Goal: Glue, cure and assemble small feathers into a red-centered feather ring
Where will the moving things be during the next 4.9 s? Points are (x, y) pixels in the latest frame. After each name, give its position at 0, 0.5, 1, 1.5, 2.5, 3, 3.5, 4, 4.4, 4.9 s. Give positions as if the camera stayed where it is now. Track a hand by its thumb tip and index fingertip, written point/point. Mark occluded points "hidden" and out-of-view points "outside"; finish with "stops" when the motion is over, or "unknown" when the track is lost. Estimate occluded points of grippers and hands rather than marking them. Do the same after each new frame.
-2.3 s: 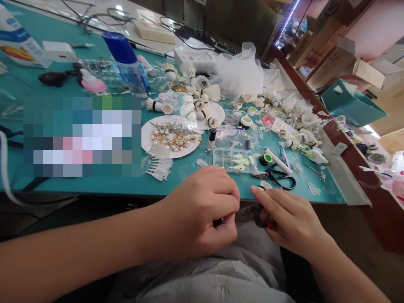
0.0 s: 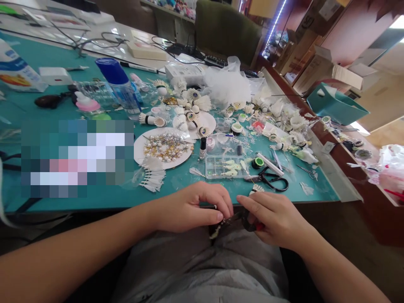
red-handled pliers: (250, 221) (247, 224) (268, 176) (293, 158) (296, 168) stops
red-centered shuttlecock feather ring: (257, 189) (257, 189) (257, 189) (257, 189) (258, 194) (256, 182) (255, 177) (246, 176) stops
small white feather fan piece: (215, 232) (215, 219) (215, 208) (221, 199) (226, 202) (228, 199) hidden hidden hidden hidden
left hand: (227, 219)/(227, 230) (229, 235)/(218, 238) (226, 209)/(220, 214) (220, 187)/(214, 195) (219, 187)/(226, 195) (225, 185)/(232, 191) (247, 181)/(249, 186) (240, 181)/(241, 188) stops
right hand: (259, 215)/(236, 201) (253, 217)/(235, 203) (273, 181)/(266, 162) (286, 160)/(291, 150) (254, 200)/(252, 188) (249, 189)/(251, 180) (250, 190)/(251, 181) (246, 190)/(246, 178) (244, 192)/(246, 177) (241, 194)/(245, 172)

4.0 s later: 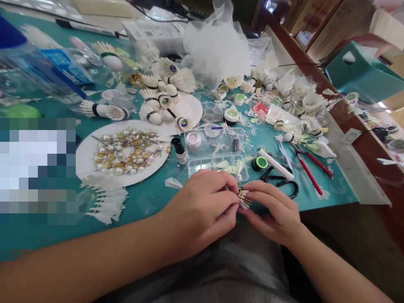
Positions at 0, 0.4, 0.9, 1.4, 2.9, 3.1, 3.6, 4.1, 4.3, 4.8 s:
red-centered shuttlecock feather ring: (243, 199) (241, 199) (240, 202) (241, 203) (249, 207) (249, 205) (249, 206) (252, 207) stops
right hand: (244, 208)/(243, 197) (241, 210)/(243, 196) (237, 213)/(242, 191) (236, 219)/(242, 194) (239, 222)/(241, 199) (240, 220)/(241, 197) (240, 220)/(242, 197) (240, 221)/(243, 198) stops

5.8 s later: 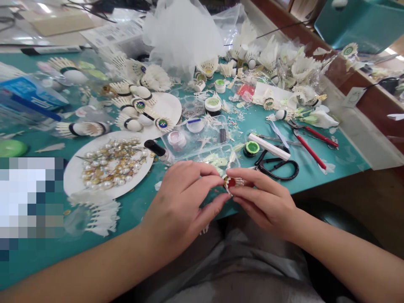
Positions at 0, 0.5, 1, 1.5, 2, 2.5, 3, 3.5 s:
left hand: (225, 192)/(227, 186) (224, 195)/(229, 168) (223, 197)/(234, 175) (223, 198)/(236, 175) (222, 195)/(233, 180) (220, 193)/(228, 180) (221, 194)/(230, 184) (221, 194)/(229, 188)
right hand: (240, 199)/(227, 193) (240, 204)/(226, 201) (239, 204)/(226, 200) (240, 203)/(225, 199) (267, 171)/(256, 160) (236, 205)/(239, 209) (233, 203)/(232, 217) (226, 207)/(221, 209)

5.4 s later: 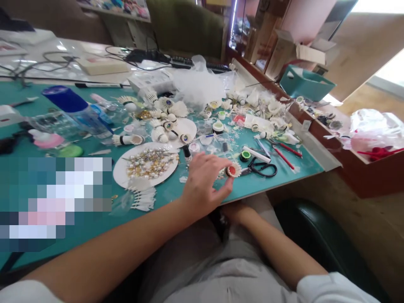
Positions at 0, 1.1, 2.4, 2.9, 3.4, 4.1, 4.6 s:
red-centered shuttlecock feather ring: (232, 171) (238, 179) stops
left hand: (229, 174)/(232, 167) (232, 185)/(240, 175) (236, 183)/(238, 174) (233, 182)/(238, 171) (237, 183)/(237, 171) (234, 181)/(238, 173) (237, 185)/(242, 174)
right hand: (209, 209)/(211, 204) (251, 185)/(244, 173) (240, 190)/(240, 185) (243, 190)/(235, 185) (247, 190)/(236, 186) (250, 194)/(236, 185) (247, 199)/(235, 191)

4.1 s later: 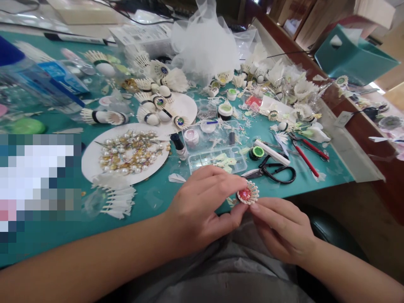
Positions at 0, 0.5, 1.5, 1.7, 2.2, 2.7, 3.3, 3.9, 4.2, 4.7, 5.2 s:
red-handled pliers: (306, 151) (306, 151) (306, 151) (306, 151) (306, 151) (306, 151) (306, 151) (306, 151) (306, 151) (303, 146) (326, 141)
red-centered shuttlecock feather ring: (247, 194) (250, 199) (253, 202) (254, 203) (252, 207) (252, 208) (253, 208) (253, 211) (251, 209) (245, 192) (235, 175)
left hand: (244, 199)/(251, 190) (248, 209)/(259, 195) (251, 218)/(254, 205) (252, 220)/(257, 209) (250, 215)/(260, 210) (247, 213)/(258, 210) (244, 213)/(258, 207) (238, 213)/(258, 211) (237, 208)/(257, 207) (235, 193)/(252, 192) (227, 179)/(240, 177)
right hand: (263, 216)/(247, 208) (259, 223)/(242, 214) (260, 213)/(253, 210) (261, 216)/(252, 213) (255, 219)/(251, 219) (256, 222)/(249, 217) (269, 210)/(267, 193) (295, 152)/(289, 148) (303, 154)/(297, 147) (298, 155)/(306, 141) (316, 152)/(326, 122)

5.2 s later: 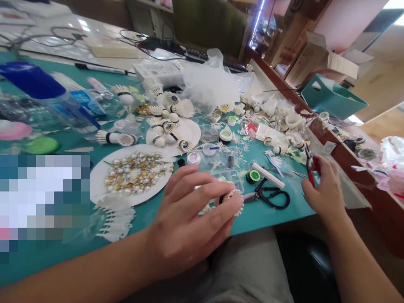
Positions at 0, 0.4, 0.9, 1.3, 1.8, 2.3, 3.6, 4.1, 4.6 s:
red-handled pliers: (312, 170) (239, 166) (243, 164) (240, 169) (241, 171) (243, 173) (243, 176) stops
red-centered shuttlecock feather ring: (234, 203) (210, 172) (212, 173) (212, 174) (210, 175) (211, 176) hidden (211, 175) (213, 178)
left hand: (226, 206)/(238, 205) (203, 177)/(219, 174) (205, 181)/(219, 176) (204, 179)/(219, 178) (201, 182)/(216, 179) (205, 181)/(217, 178) unknown
right hand: (305, 178)/(311, 152) (254, 173)/(242, 144) (254, 185)/(244, 156) (252, 190)/(241, 161) (255, 188)/(243, 162) (257, 190)/(243, 165) (256, 190)/(239, 173) (258, 196)/(237, 173) (257, 195)/(239, 173)

